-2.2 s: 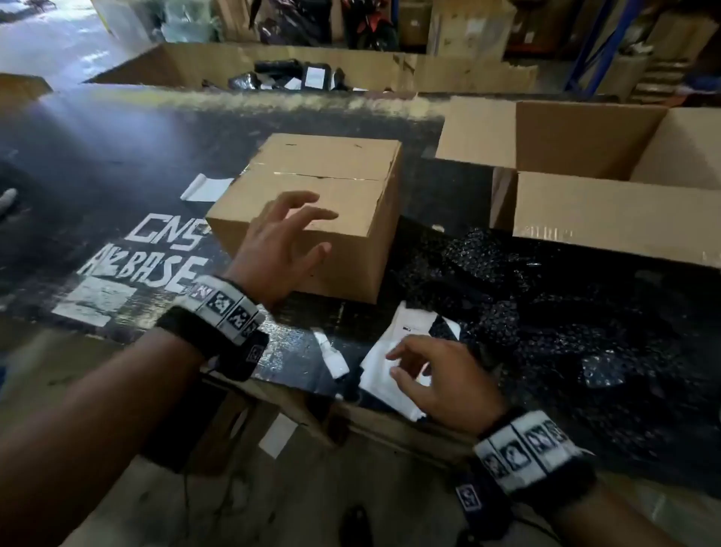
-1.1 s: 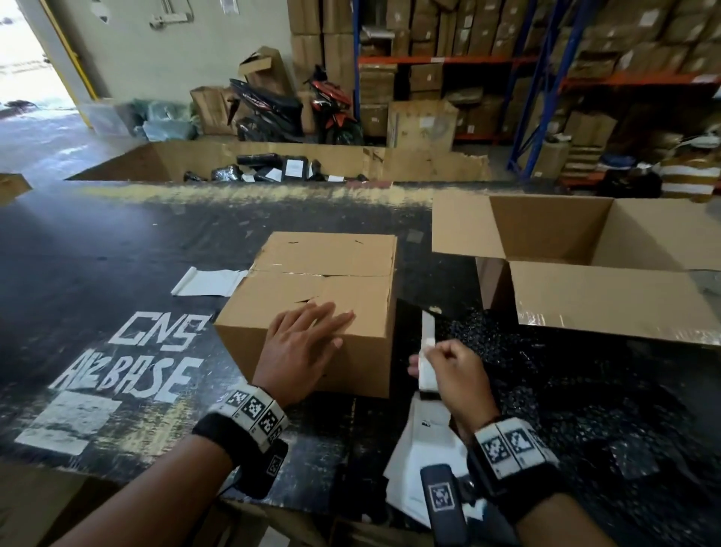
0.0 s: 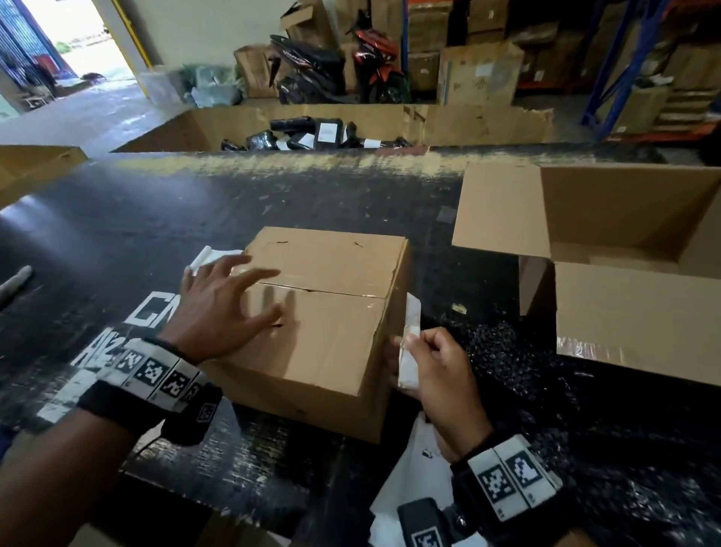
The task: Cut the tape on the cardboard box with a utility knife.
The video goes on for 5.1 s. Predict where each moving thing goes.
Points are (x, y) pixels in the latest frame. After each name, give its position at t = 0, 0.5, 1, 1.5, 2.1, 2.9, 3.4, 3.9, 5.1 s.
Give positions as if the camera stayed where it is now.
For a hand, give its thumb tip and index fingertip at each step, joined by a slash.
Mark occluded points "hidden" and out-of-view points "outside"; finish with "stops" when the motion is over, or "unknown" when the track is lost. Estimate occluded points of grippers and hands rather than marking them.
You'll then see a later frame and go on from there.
cardboard box with punctured flaps: (310, 327) (313, 333) (316, 333) (313, 332) (313, 330) (313, 330) (312, 326) (299, 326) (288, 328)
white-handled utility knife: (410, 341) (442, 313) (431, 308) (428, 304) (416, 295) (400, 342) (427, 340) (346, 374) (287, 374)
left hand: (287, 306)/(280, 274) (384, 272)/(403, 274) (396, 264)/(394, 270) (394, 262)/(395, 266) (392, 261)/(393, 267) (392, 258)/(392, 262) (288, 290)/(291, 273) (224, 330)/(219, 300) (199, 308)/(198, 291)
right hand: (403, 325)/(400, 342) (440, 307)/(436, 312) (425, 299)/(425, 298) (426, 296)/(423, 293) (408, 288)/(404, 285) (391, 335)/(385, 334) (429, 335)/(429, 341) (359, 358)/(364, 375) (311, 356)/(314, 372)

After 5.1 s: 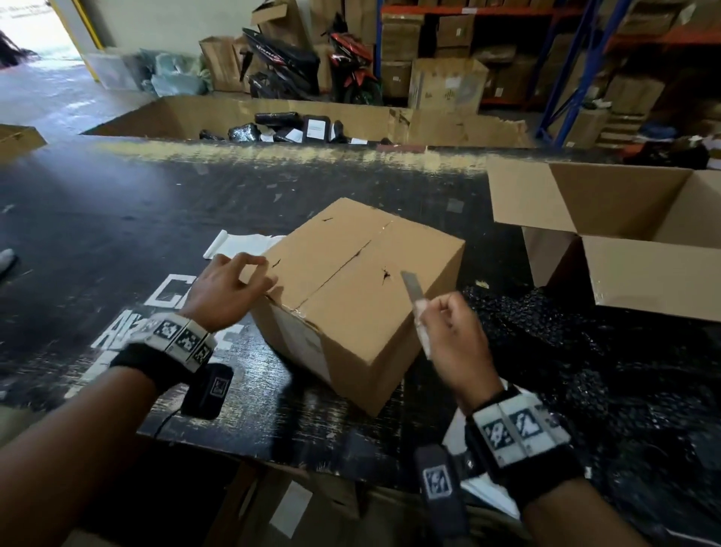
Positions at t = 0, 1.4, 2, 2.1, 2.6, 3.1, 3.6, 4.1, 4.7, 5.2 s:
cardboard box with punctured flaps: (355, 295) (369, 314) (371, 314) (370, 314) (370, 314) (373, 311) (369, 311) stops
white-handled utility knife: (418, 312) (458, 356) (451, 344) (452, 342) (439, 342) (465, 349) (441, 370) (429, 354) (416, 349) (483, 330)
left hand: (275, 275)/(265, 262) (438, 297)/(428, 290) (435, 298)/(428, 295) (437, 300)/(429, 295) (435, 298)/(428, 294) (422, 334)/(404, 317) (391, 337)/(384, 337) (388, 336)/(383, 335) (389, 337)/(382, 337) (394, 357)/(389, 331)
right hand: (417, 304)/(422, 318) (461, 352)/(467, 351) (449, 337)/(454, 337) (449, 332)/(453, 332) (431, 330)/(436, 334) (465, 350)/(470, 348) (444, 375)/(448, 372) (436, 364)/(439, 359) (424, 356)/(428, 354) (471, 325)/(480, 323)

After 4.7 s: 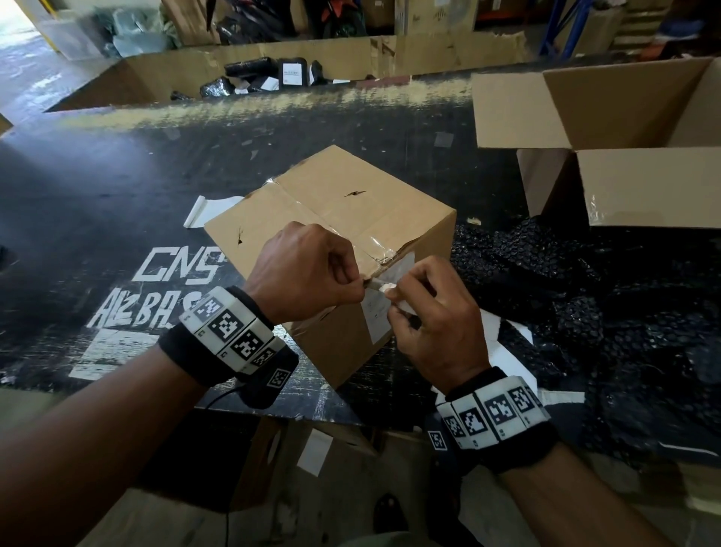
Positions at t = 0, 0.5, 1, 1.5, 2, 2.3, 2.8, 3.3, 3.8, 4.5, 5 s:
cardboard box with punctured flaps: (337, 259) (336, 257) (333, 253) (331, 245) (329, 245) (329, 247) (324, 252) (338, 259) (334, 265) (340, 268) (339, 269)
white-handled utility knife: (391, 293) (460, 266) (440, 239) (396, 279) (417, 180) (428, 216) (389, 328) (399, 256) (267, 161) (258, 188) (256, 191)
left hand: (361, 284)/(352, 284) (366, 304)/(361, 278) (314, 311)/(339, 287) (281, 291)/(293, 275) (336, 319)/(346, 298) (314, 323)/(302, 305) (227, 276)/(237, 255) (252, 225)/(239, 227) (246, 211)/(229, 205) (252, 214)/(244, 212) (251, 213)/(244, 211)
right hand: (400, 300)/(404, 297) (448, 262)/(457, 259) (436, 242)/(450, 238) (384, 283)/(397, 281) (415, 182)/(422, 181) (427, 224)/(436, 219) (371, 336)/(382, 331) (387, 267)/(400, 264) (271, 158)/(256, 153) (265, 183)/(249, 185) (265, 191)/(247, 189)

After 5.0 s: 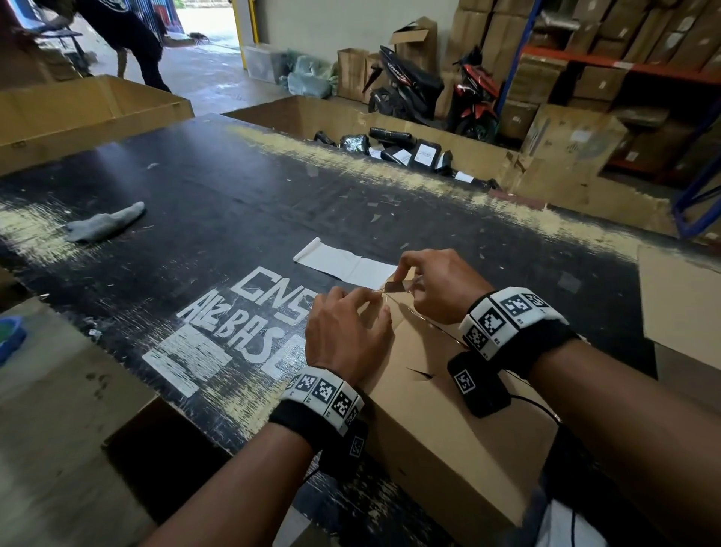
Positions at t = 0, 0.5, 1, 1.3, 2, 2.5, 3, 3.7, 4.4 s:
cardboard box with punctured flaps: (451, 400) (452, 400) (452, 401) (452, 401) (446, 395) (444, 391) (447, 389) (451, 375) (458, 359)
white-handled utility knife: (403, 286) (399, 285) (407, 291) (425, 299) (449, 315) (511, 358) (664, 435) (595, 460) (439, 544)
left hand: (387, 303)/(377, 294) (388, 301)/(377, 292) (388, 303)/(377, 294) (388, 302)/(377, 291) (386, 301)/(377, 291) (386, 301)/(380, 292) (387, 303)/(380, 294) (401, 320)/(388, 290) (407, 312)/(392, 283)
right hand: (412, 291)/(395, 281) (401, 289)/(393, 278) (411, 289)/(401, 283) (432, 298)/(415, 292) (461, 309)/(442, 309) (516, 349)/(494, 353) (645, 423)/(624, 416) (580, 427)/(578, 440) (433, 519)/(437, 527)

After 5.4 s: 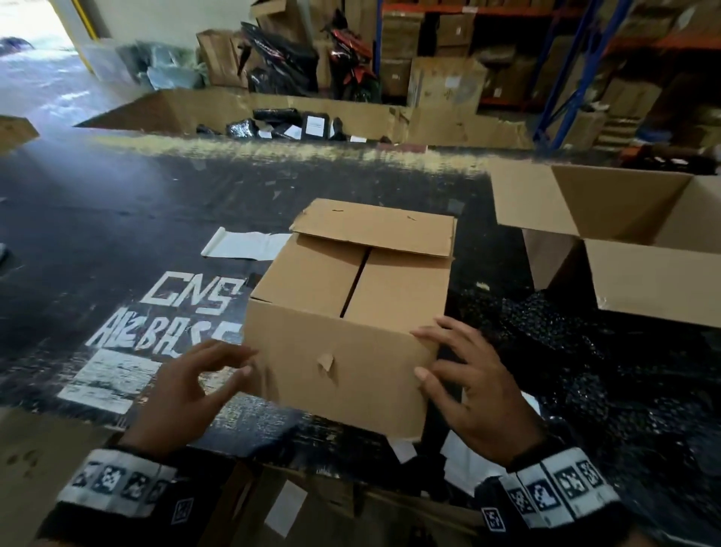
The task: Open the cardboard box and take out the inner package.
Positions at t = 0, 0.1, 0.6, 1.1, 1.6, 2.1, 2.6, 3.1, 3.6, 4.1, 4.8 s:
cardboard box with punctured flaps: (355, 312) (354, 313) (354, 311) (352, 321) (350, 328) (364, 309) (358, 317) (352, 321) stops
black wrapped package with white label: hidden hidden hidden hidden hidden (373, 290) (373, 290) (373, 290) (364, 297) (357, 302) (349, 261)
left hand: (247, 368)/(256, 353) (261, 361)/(265, 334) (340, 347)/(341, 319) (337, 334)/(338, 317) (350, 306)/(348, 299) (224, 230)/(229, 204) (244, 260)/(237, 252) (365, 234)/(365, 225) unknown
right hand: (422, 368)/(419, 381) (419, 370)/(421, 369) (416, 242)/(415, 206) (402, 218)/(407, 205) (364, 235)/(371, 245) (528, 264)/(522, 271) (486, 293)/(481, 288) (365, 243)/(374, 233) unknown

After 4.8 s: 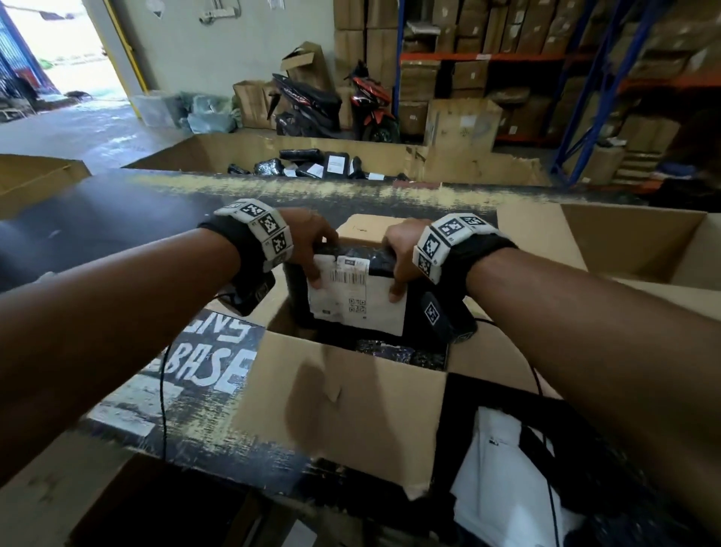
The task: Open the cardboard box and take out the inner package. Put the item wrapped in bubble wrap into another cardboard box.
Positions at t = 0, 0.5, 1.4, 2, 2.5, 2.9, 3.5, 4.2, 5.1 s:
black wrapped package with white label: (358, 295) (450, 238) outside outside (666, 257) (643, 280) stops
left hand: (321, 288)/(330, 256) (382, 220)/(386, 163) outside (676, 209)/(661, 171) (613, 254)/(595, 228) (581, 260)/(578, 252) (644, 236)/(635, 228) outside (690, 518)/(639, 408)
right hand: (387, 300)/(398, 270) (478, 239)/(471, 173) outside outside (693, 259)/(671, 236) (673, 283)/(638, 262) (671, 235)/(664, 231) outside (681, 517)/(687, 413)

